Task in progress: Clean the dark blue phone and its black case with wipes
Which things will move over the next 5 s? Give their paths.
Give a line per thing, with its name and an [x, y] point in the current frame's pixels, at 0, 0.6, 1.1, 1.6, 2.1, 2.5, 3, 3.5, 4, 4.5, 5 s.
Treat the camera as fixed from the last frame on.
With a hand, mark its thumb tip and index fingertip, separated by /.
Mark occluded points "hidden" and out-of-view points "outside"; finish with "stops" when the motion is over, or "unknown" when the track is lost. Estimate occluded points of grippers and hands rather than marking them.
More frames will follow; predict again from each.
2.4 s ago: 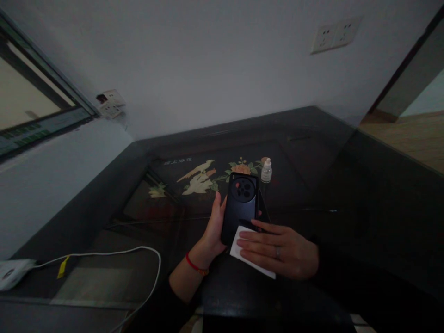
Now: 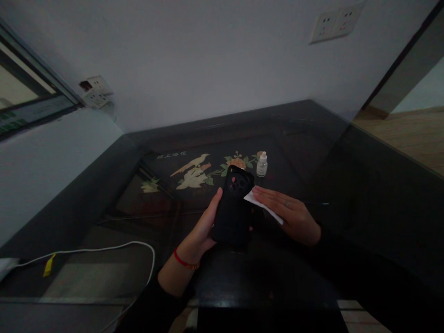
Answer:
dark blue phone: [234, 205] [234, 205] [235, 204] [247, 227] [244, 221] [244, 221] [240, 215] [239, 214] [250, 221] [252, 228] [252, 216]
white folded wipe: [262, 204] [253, 231] [256, 226] [266, 193] [264, 194] [262, 192] [270, 196] [267, 209] [271, 192] [263, 201] [248, 251]
left hand: [223, 191]/[244, 195] [226, 191]/[247, 197] [226, 191]/[246, 196] [238, 199]/[263, 211] [235, 197]/[260, 209] [235, 197]/[260, 209] [231, 195]/[255, 203] [231, 194]/[254, 203] [239, 199]/[263, 207] [244, 203]/[265, 215] [241, 200]/[266, 209]
right hand: [267, 209]/[254, 194] [263, 234]/[243, 224] [265, 232]/[245, 221] [271, 199]/[257, 187] [269, 199]/[255, 187] [269, 196]/[254, 186] [270, 201]/[258, 193] [271, 207]/[257, 200] [273, 196]/[260, 182] [268, 210]/[252, 197] [259, 254]/[239, 245]

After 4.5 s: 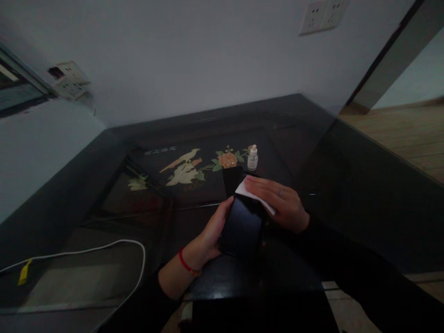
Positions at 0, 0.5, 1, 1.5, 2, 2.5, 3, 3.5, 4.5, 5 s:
dark blue phone: [243, 222] [243, 210] [236, 207] [230, 203] [241, 213] [239, 208] [242, 212] [243, 216] [235, 206] [243, 218]
white folded wipe: [253, 194] [239, 244] [245, 231] [253, 214] [258, 187] [248, 205] [243, 201] [247, 192] [251, 191] [247, 195]
left hand: [235, 197]/[256, 208] [232, 195]/[257, 203] [224, 193]/[249, 196] [218, 189]/[241, 188] [228, 195]/[250, 197] [225, 194]/[244, 195] [227, 195]/[245, 195] [230, 197]/[255, 204] [222, 192]/[241, 191] [230, 198]/[252, 205]
right hand: [259, 203]/[243, 191] [250, 247]/[230, 239] [250, 240]/[234, 229] [255, 226]/[240, 213] [263, 189]/[249, 176] [253, 209]/[237, 201] [248, 204]/[233, 196] [252, 196]/[236, 188] [256, 195]/[241, 189] [250, 200]/[235, 193]

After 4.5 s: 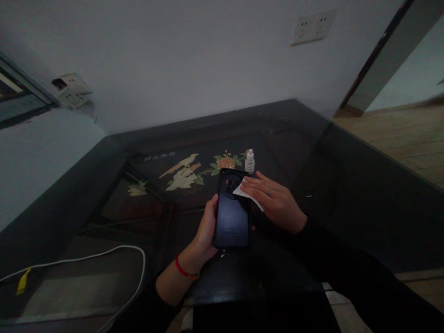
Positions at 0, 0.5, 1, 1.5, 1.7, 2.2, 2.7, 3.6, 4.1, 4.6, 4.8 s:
dark blue phone: [233, 209] [240, 220] [237, 216] [234, 212] [232, 211] [235, 214] [241, 217] [239, 217] [237, 215] [232, 207] [233, 206]
black phone case: [226, 181] [226, 181] [226, 181] [226, 181] [226, 181] [226, 181] [226, 181] [226, 181] [226, 181] [226, 191] [227, 196]
white folded wipe: [248, 193] [243, 198] [248, 195] [248, 197] [245, 202] [250, 192] [256, 188] [247, 190] [253, 189] [263, 189] [275, 173]
left hand: [220, 196]/[239, 194] [228, 201]/[249, 208] [225, 198]/[247, 202] [221, 197]/[242, 196] [220, 196]/[239, 193] [224, 197]/[245, 198] [230, 198]/[240, 190] [230, 198]/[246, 198] [227, 198]/[247, 200] [217, 194]/[242, 195] [219, 193]/[239, 194]
right hand: [253, 197]/[238, 192] [247, 203]/[232, 196] [252, 201]/[236, 193] [253, 201]/[238, 194] [252, 205]/[237, 197] [255, 196]/[240, 191] [260, 190]/[246, 178] [252, 194]/[235, 190] [256, 193]/[242, 182] [264, 191]/[250, 185] [274, 170]/[268, 168]

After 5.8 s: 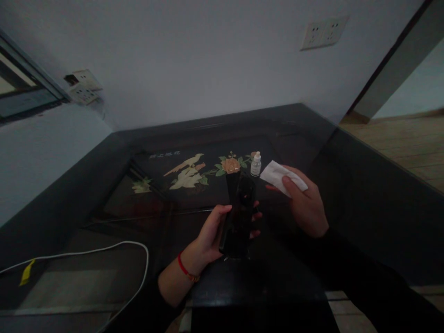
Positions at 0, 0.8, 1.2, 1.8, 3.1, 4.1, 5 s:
black phone case: [239, 216] [244, 224] [243, 223] [242, 224] [237, 218] [241, 227] [241, 226]
white folded wipe: [282, 178] [259, 195] [262, 190] [249, 206] [270, 196] [242, 201] [250, 190]
left hand: [233, 206]/[251, 199] [234, 201]/[260, 212] [234, 200]/[259, 209] [235, 202]/[258, 214] [220, 193]/[250, 192] [228, 196]/[259, 206] [228, 197]/[262, 212]
right hand: [281, 176]/[275, 168] [261, 200]/[244, 188] [264, 195]/[247, 183] [253, 211]/[235, 200] [274, 198]/[256, 187] [242, 204]/[230, 200] [250, 200]/[236, 195]

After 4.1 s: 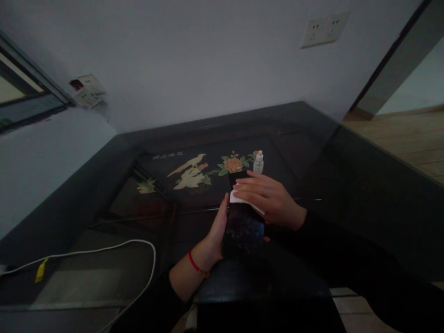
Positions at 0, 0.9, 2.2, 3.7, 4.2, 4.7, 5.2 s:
black phone case: [245, 225] [245, 224] [240, 212] [227, 205] [233, 210] stops
white folded wipe: [246, 200] [253, 189] [238, 252] [250, 242] [255, 201] [235, 216] [240, 223]
left hand: [231, 195]/[262, 204] [231, 196]/[265, 210] [223, 190]/[252, 190] [211, 185]/[239, 181] [215, 193]/[235, 186] [218, 195]/[243, 191] [216, 192]/[240, 188]
right hand: [246, 203]/[233, 199] [254, 199]/[240, 193] [244, 252]/[226, 248] [250, 240]/[236, 236] [258, 202]/[242, 193] [236, 221]/[221, 215] [242, 228]/[226, 222]

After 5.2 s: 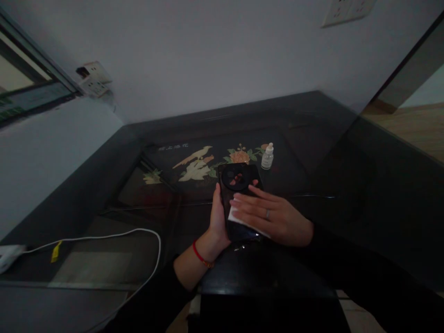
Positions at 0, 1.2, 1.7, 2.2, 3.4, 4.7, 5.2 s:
black phone case: [242, 203] [237, 201] [241, 203] [251, 220] [244, 210] [251, 215] [241, 205]
white folded wipe: [247, 218] [269, 186] [279, 171] [257, 203] [269, 184] [267, 186] [270, 195]
left hand: [221, 185]/[247, 181] [220, 182]/[246, 178] [223, 182]/[250, 178] [240, 192]/[270, 203] [229, 186]/[258, 187] [236, 189]/[268, 195] [226, 184]/[253, 183]
right hand: [248, 223]/[232, 217] [272, 190]/[255, 180] [282, 175]/[264, 165] [261, 205]/[244, 197] [271, 190]/[253, 180] [273, 187]/[255, 180] [267, 201]/[254, 191]

